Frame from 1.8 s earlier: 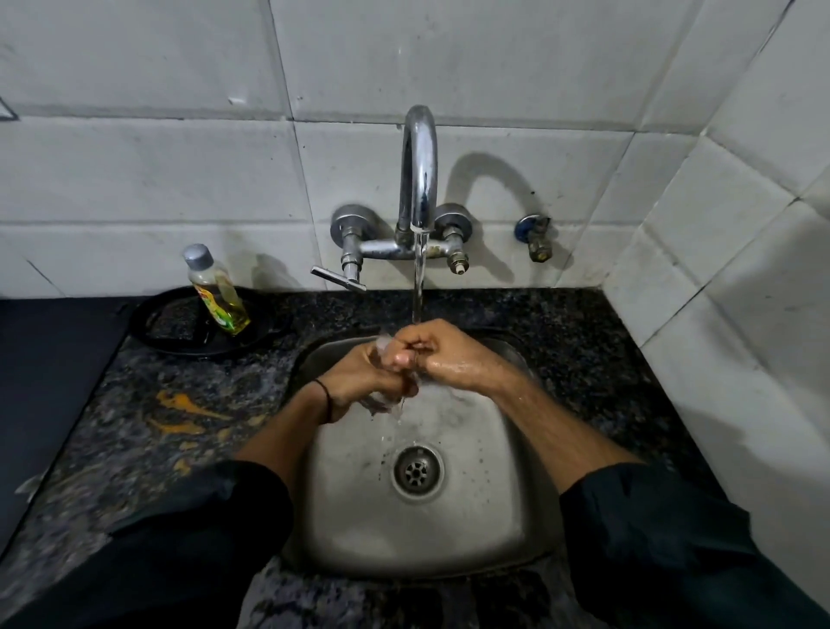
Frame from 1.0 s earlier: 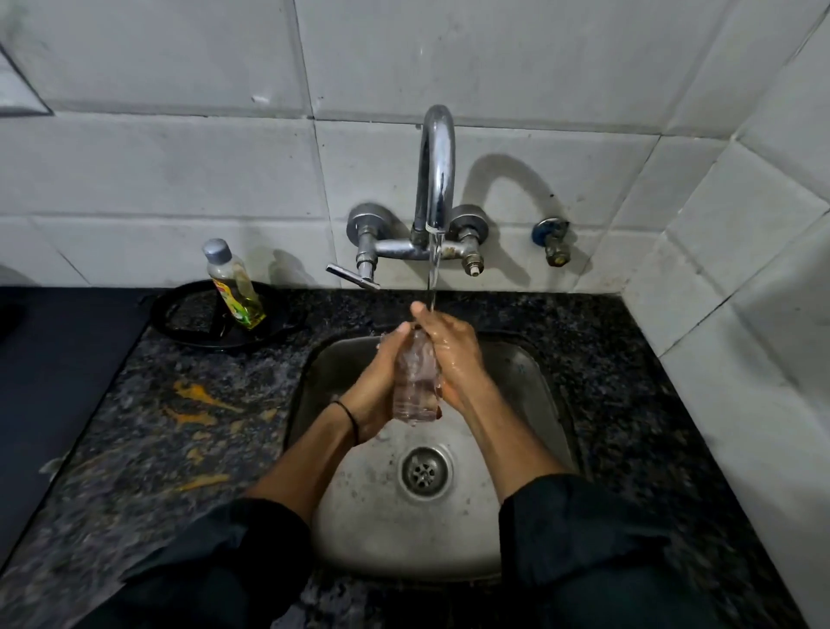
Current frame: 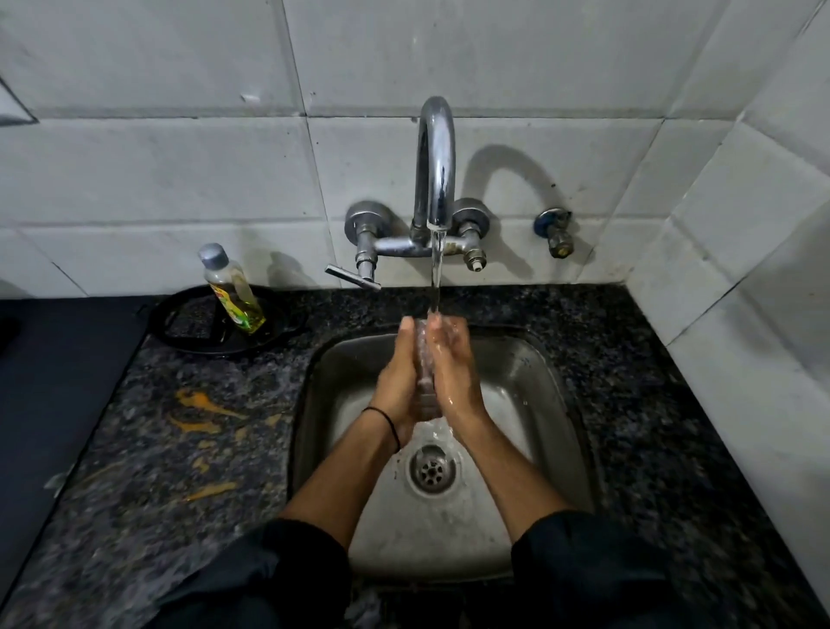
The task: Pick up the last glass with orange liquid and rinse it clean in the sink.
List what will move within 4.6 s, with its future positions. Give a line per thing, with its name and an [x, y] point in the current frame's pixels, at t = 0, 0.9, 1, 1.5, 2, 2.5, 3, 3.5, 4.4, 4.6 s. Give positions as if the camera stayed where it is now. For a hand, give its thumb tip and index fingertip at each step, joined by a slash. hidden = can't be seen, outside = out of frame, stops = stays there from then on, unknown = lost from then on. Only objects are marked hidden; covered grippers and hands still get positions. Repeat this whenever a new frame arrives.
clear drinking glass: [427, 371] [409, 356] [410, 353] [423, 360] [430, 356] [432, 364] [407, 365] [416, 361] [439, 351] [427, 360]
left hand: [410, 322]/[445, 342] [394, 348]/[419, 343] [394, 356]/[422, 353] [411, 352]/[435, 357] [407, 339]/[436, 350] [442, 385]/[427, 329] [395, 353]/[420, 352] [402, 355]/[421, 351] [416, 323]/[449, 331] [427, 339]/[414, 317]
right hand: [432, 317]/[426, 322] [410, 374]/[404, 352] [411, 375]/[399, 355] [410, 382]/[412, 377] [427, 380]/[404, 371] [445, 342]/[415, 359] [406, 363]/[397, 362] [402, 374]/[401, 373] [421, 294]/[438, 303] [461, 288]/[429, 325]

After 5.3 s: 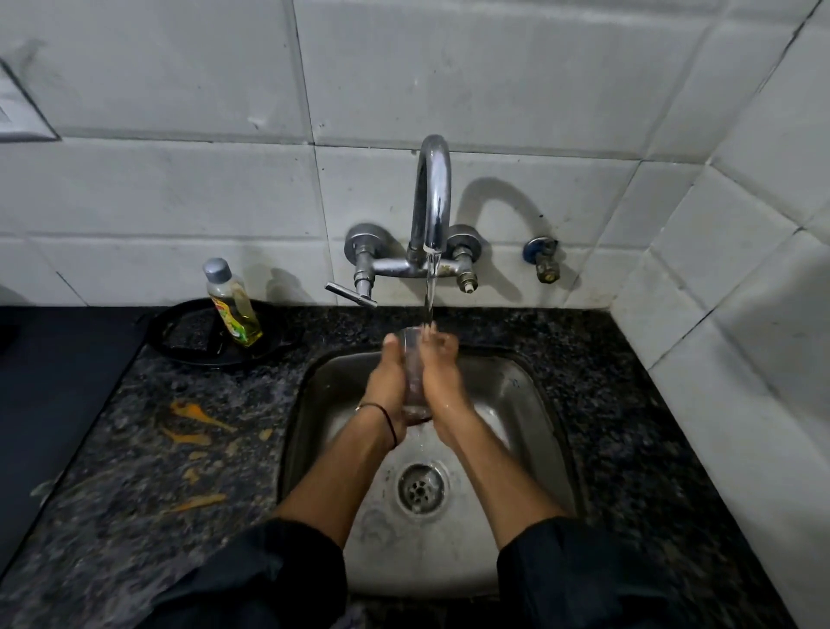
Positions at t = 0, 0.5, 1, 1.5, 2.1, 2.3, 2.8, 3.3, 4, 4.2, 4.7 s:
clear drinking glass: [414, 375] [409, 367] [434, 370] [434, 388] [423, 368] [397, 379] [425, 369] [406, 381] [429, 367] [428, 382] [399, 376]
left hand: [397, 331]/[429, 348] [410, 331]/[419, 344] [405, 357]/[429, 368] [407, 354]/[448, 375] [408, 353]/[433, 355] [406, 366]/[413, 379] [401, 322]/[395, 345] [411, 372]/[422, 386] [430, 315]/[425, 325] [425, 319]/[432, 350] [378, 309]/[418, 339]
right hand: [429, 323]/[419, 337] [406, 321]/[398, 361] [438, 323]/[415, 337] [444, 315]/[432, 340] [405, 330]/[429, 325] [401, 371]/[382, 344] [431, 348]/[418, 371] [391, 383]/[390, 367] [432, 373]/[416, 374] [457, 370]/[434, 378] [394, 380]/[408, 373]

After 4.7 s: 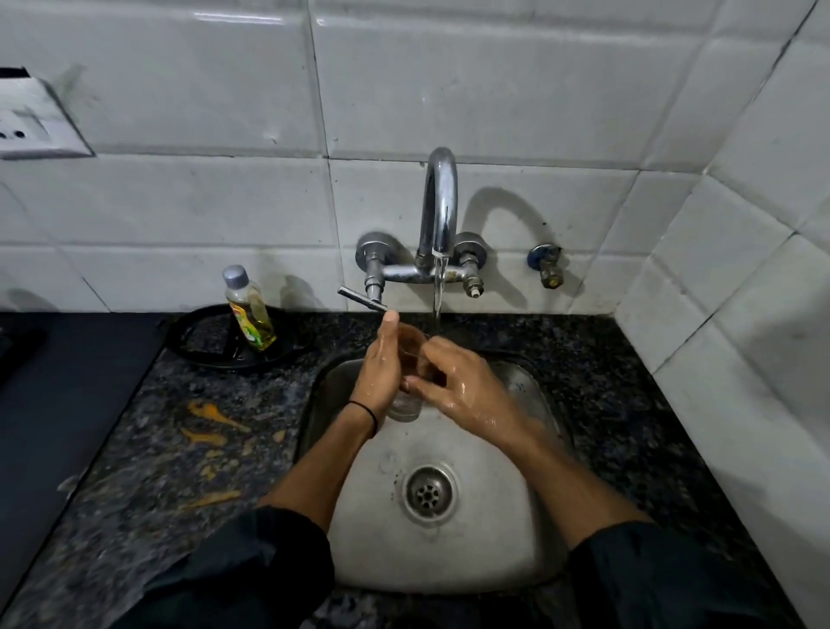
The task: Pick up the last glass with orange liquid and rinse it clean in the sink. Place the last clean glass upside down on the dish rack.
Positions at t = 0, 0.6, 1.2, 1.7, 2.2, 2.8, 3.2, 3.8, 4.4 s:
clear drinking glass: [409, 376] [420, 357] [427, 368] [408, 412] [386, 415] [108, 368] outside outside outside
chrome tap lever handle: [363, 300] [376, 285] [373, 296] [373, 296] [373, 296] [373, 296] hidden hidden hidden
left hand: [389, 312]/[427, 341] [379, 308]/[371, 262] [446, 387]/[429, 347] [430, 420]/[412, 380] [410, 426]/[390, 381] outside outside outside outside
right hand: [405, 379]/[417, 373] [414, 364]/[440, 367] [451, 368]/[435, 385] [430, 455]/[439, 425] [355, 447]/[377, 398] [75, 347]/[81, 376] outside outside outside

